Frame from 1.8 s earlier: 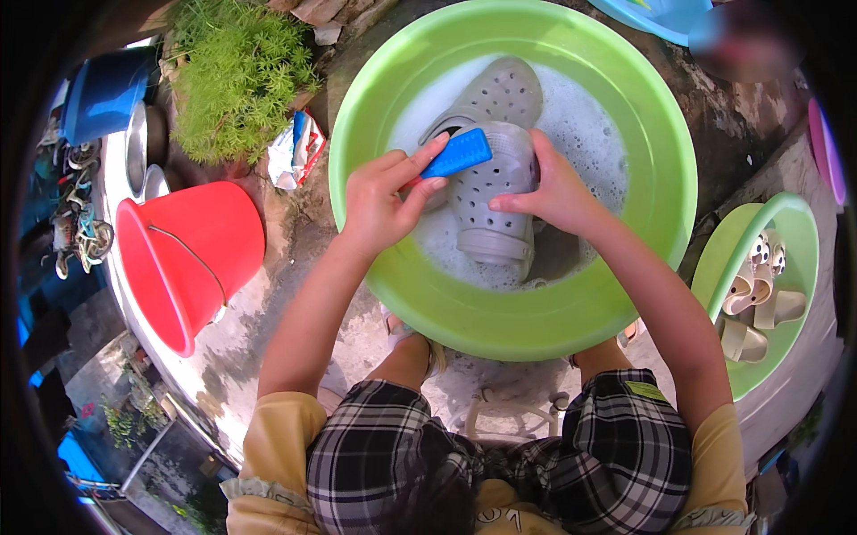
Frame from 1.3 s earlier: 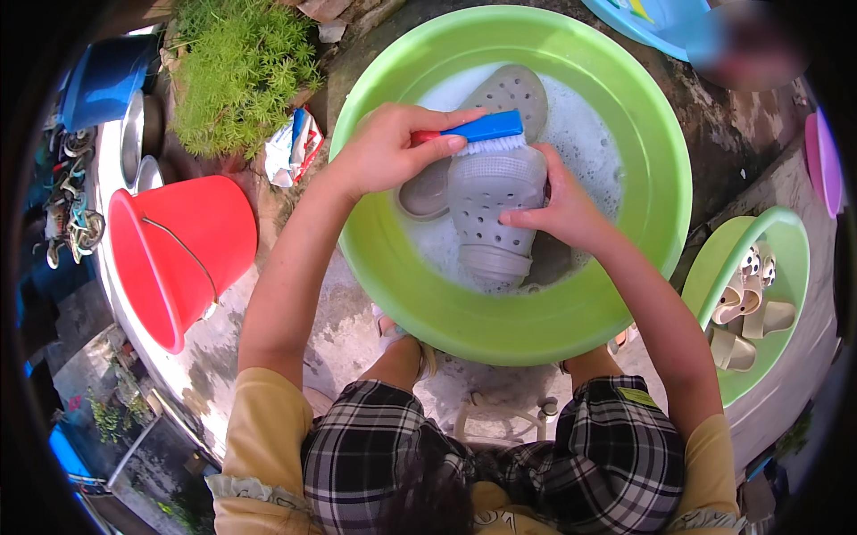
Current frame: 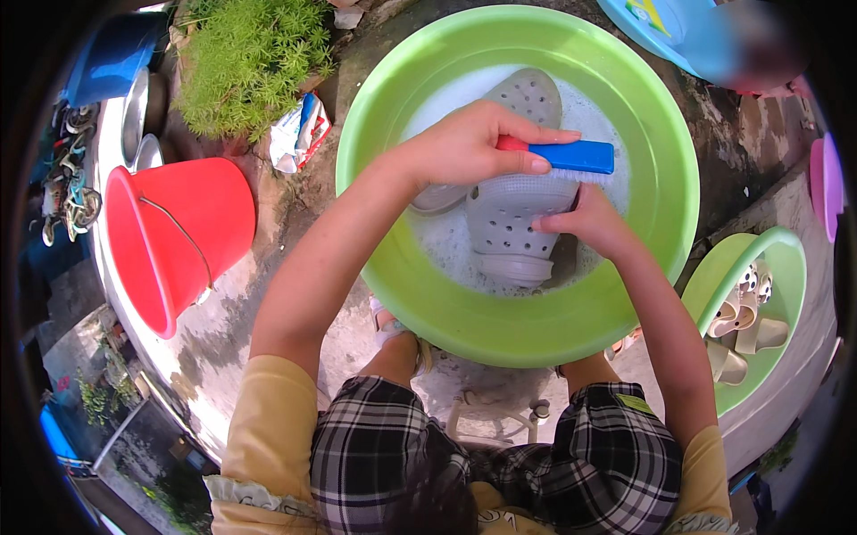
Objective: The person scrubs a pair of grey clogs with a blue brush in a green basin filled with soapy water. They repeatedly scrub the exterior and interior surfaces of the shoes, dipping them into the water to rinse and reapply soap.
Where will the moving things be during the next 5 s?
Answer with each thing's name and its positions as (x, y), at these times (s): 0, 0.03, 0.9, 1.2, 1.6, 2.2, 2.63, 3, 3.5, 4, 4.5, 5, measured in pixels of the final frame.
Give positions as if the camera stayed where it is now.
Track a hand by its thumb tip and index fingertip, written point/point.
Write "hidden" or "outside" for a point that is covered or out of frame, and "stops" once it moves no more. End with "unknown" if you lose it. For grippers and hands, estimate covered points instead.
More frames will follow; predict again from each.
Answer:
blue scrub brush: (554, 156) (553, 154) (516, 195) (590, 158) (595, 165) (619, 185) (638, 214) (598, 156) (621, 200) (582, 167) (629, 211) (561, 159)
grey clog: (517, 223) (517, 223) (574, 231) (646, 201) (627, 212) (636, 218) (612, 181) (623, 194) (608, 180) (620, 223) (623, 223) (608, 225)
left hand: (513, 168)/(539, 137) (520, 170)/(546, 138) (518, 215)/(516, 177) (578, 181)/(568, 131) (589, 191)/(591, 148) (606, 219)/(620, 175) (612, 247)/(635, 201) (582, 189)/(594, 141) (600, 223)/(614, 170) (591, 204)/(595, 161) (603, 222)/(606, 181) (560, 180)/(559, 150)
right hand: (537, 225)/(543, 161) (538, 227)/(542, 164) (603, 227)/(605, 182) (661, 231)/(691, 180) (632, 252)/(659, 199) (637, 254)/(663, 204) (625, 226)/(652, 170) (618, 218)/(648, 163) (627, 231)/(657, 178) (634, 263)/(665, 217) (635, 270)/(668, 226) (632, 278)/(656, 229)

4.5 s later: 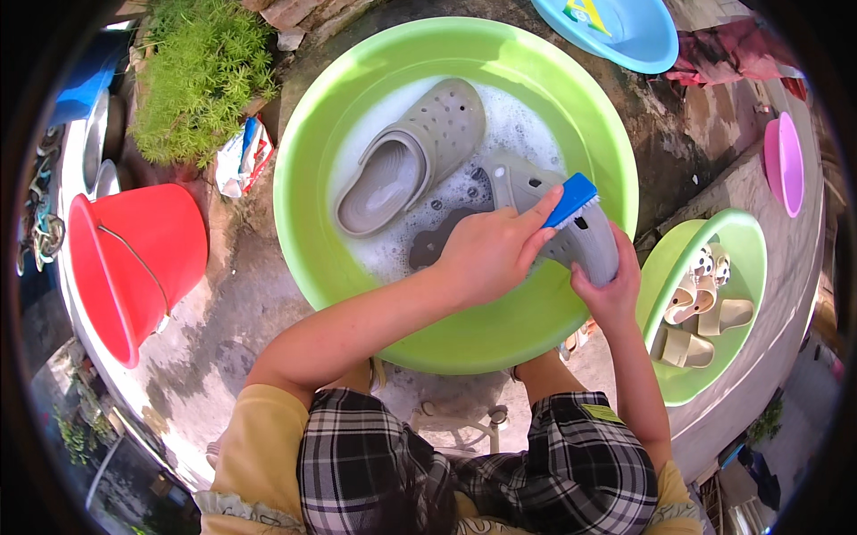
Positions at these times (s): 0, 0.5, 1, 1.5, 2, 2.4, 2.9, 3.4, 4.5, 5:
blue scrub brush: (561, 209) (490, 165) (533, 191) (514, 190) (523, 183) (593, 246) (540, 187) (532, 206) (559, 199) (515, 141)
grey clog: (558, 222) (543, 225) (549, 226) (545, 227) (557, 218) (548, 201) (539, 200) (548, 193) (542, 171) (536, 181)
left hand: (534, 223)/(536, 182) (490, 186)/(489, 156) (514, 216)/(519, 178) (503, 204)/(500, 173) (526, 222)/(527, 179) (559, 253)/(558, 206) (542, 235)/(540, 187) (512, 237)/(529, 194) (537, 237)/(557, 199) (526, 186)/(531, 143)
right hand: (575, 267)/(605, 220) (572, 275)/(593, 224) (572, 279)/(590, 229) (570, 277)/(590, 226) (574, 262)/(605, 215) (582, 248)/(614, 210) (580, 250)/(605, 197) (599, 226)/(605, 196) (596, 214)/(604, 189) (570, 228)/(599, 179)

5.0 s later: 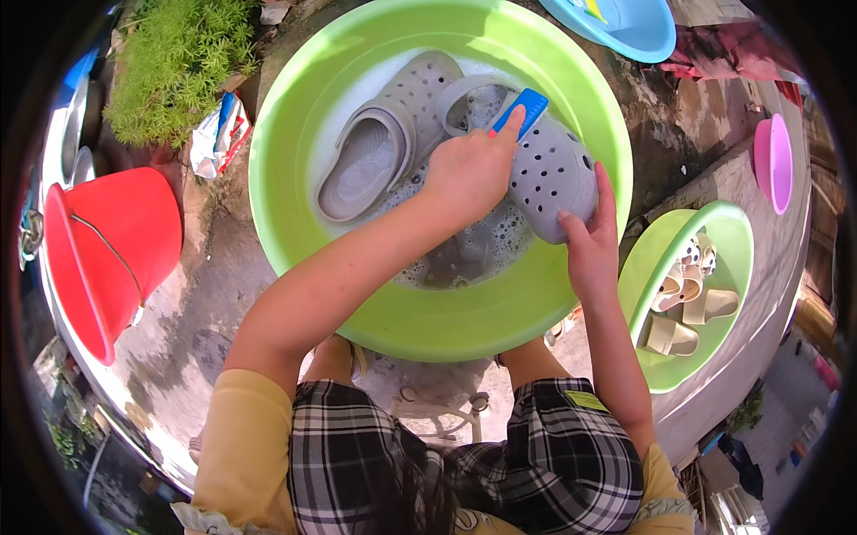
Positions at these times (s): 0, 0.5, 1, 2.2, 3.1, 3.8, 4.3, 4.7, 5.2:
blue scrub brush: (514, 120) (571, 180) (564, 151) (558, 153) (533, 171) (498, 166) (548, 197) (543, 184) (573, 185)
grey clog: (533, 163) (543, 151) (576, 176) (578, 203) (564, 224) (554, 219) (563, 220) (564, 217) (568, 201)
left hand: (523, 168)/(530, 124) (544, 193)/(563, 145) (540, 180)/(556, 131) (540, 190)/(562, 147) (521, 203)/(530, 160) (499, 191)/(504, 158) (517, 211)/(526, 170) (525, 220)/(535, 172) (545, 218)/(567, 166)
right hand: (567, 213)/(598, 165) (576, 221)/(618, 168) (558, 192)/(615, 152) (590, 241)/(617, 194) (586, 269)/(609, 228) (589, 266)/(610, 226) (593, 265)/(615, 223) (594, 260)/(616, 216) (595, 233)/(624, 191)

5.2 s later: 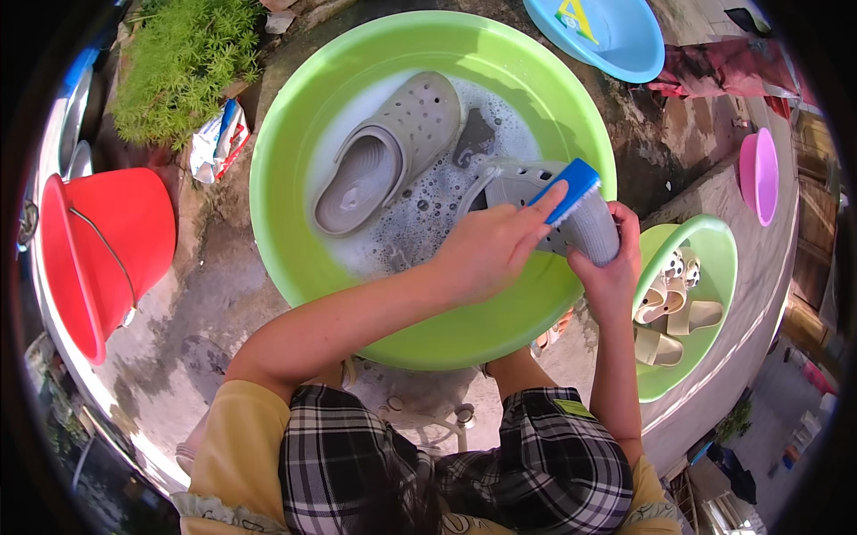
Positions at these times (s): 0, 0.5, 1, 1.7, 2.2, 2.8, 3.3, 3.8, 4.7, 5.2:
blue scrub brush: (554, 199) (537, 151) (556, 173) (534, 85) (509, 49) (517, 57) (501, 68) (542, 125) (429, 140) (503, 130)
grey clog: (549, 214) (560, 198) (549, 186) (516, 141) (490, 104) (498, 112) (502, 109) (513, 103) (465, 188) (475, 187)
left hand: (527, 230)/(549, 181) (537, 193)/(547, 145) (536, 206)/(553, 154) (536, 120)/(528, 82) (521, 102)/(502, 56) (522, 92)/(500, 49) (502, 103)/(477, 64) (542, 144)/(537, 87) (424, 157)/(415, 129) (500, 149)/(491, 100)
right hand: (575, 244)/(604, 204) (564, 230)/(602, 190) (555, 216)/(595, 174) (508, 144)/(543, 106) (486, 110)/(529, 74) (478, 102)/(516, 70) (491, 110)/(539, 78) (502, 109)/(545, 75) (449, 170)/(506, 127) (471, 159)/(514, 117)

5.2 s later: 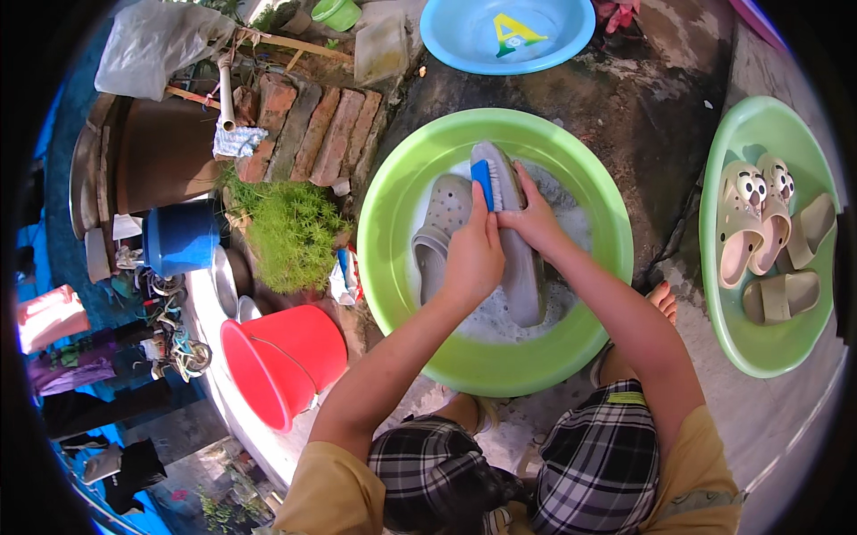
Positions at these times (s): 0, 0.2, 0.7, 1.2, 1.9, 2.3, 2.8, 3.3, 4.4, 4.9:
blue scrub brush: (485, 194) (462, 154) (484, 198) (446, 149) (447, 174) (492, 210) (455, 197) (441, 220) (442, 240) (437, 212)
grey clog: (513, 238) (507, 246) (512, 243) (497, 235) (489, 207) (507, 207) (481, 203) (465, 214) (451, 211) (455, 212)
left hand: (487, 210)/(466, 179) (480, 186)/(459, 158) (484, 213)/(463, 175) (461, 178)/(438, 148) (439, 169)/(457, 193) (478, 225)/(464, 186) (469, 239)/(444, 209) (447, 244)/(432, 203) (446, 262)/(426, 217) (445, 258)/(429, 213)
right hand: (489, 223)/(516, 165) (488, 226)/(515, 167) (485, 230)/(505, 161) (482, 239)/(497, 163) (488, 248)/(483, 152) (493, 220)/(501, 154) (477, 212)/(484, 153) (463, 235)/(467, 166) (448, 233)/(463, 166) (451, 222)/(468, 158)

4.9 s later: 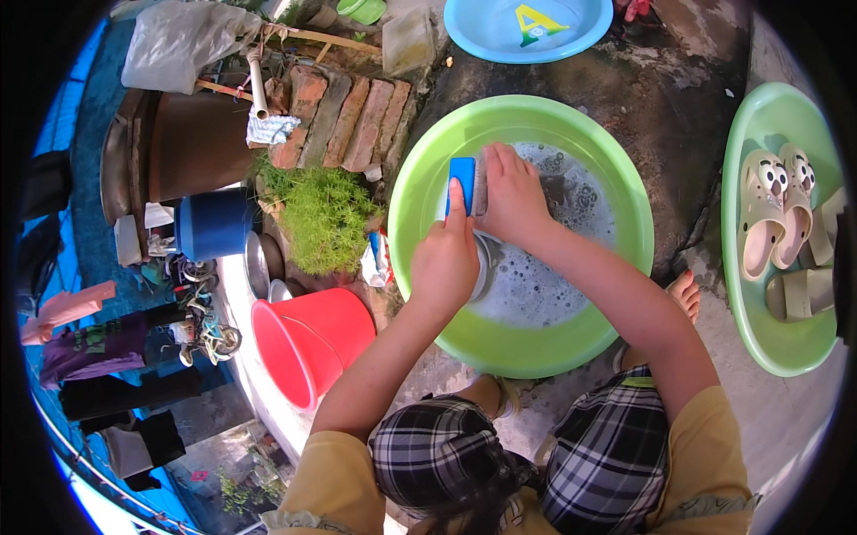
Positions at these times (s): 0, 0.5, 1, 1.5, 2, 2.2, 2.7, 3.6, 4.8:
blue scrub brush: (462, 194) (455, 220) (463, 198) (461, 232) (472, 218) (472, 194) (473, 243) (475, 242) (508, 214)
grey clog: (481, 195) (480, 198) (492, 204) (493, 210) (501, 214) (498, 223) (498, 239) (502, 255) (543, 249)
left hand: (469, 238)/(454, 195) (459, 235)/(446, 202) (466, 224)/(454, 191) (464, 250)/(447, 213) (469, 234)/(458, 196) (474, 233)/(463, 197) (468, 257)/(458, 219) (467, 254)/(463, 221) (508, 243)/(510, 207)
right hand: (477, 205)/(492, 144) (478, 223)/(489, 154) (493, 228)/(494, 160) (496, 235)/(489, 169) (496, 243)/(491, 175) (496, 250)/(490, 178) (488, 265)/(490, 187) (493, 280)/(494, 201) (562, 287)/(554, 210)

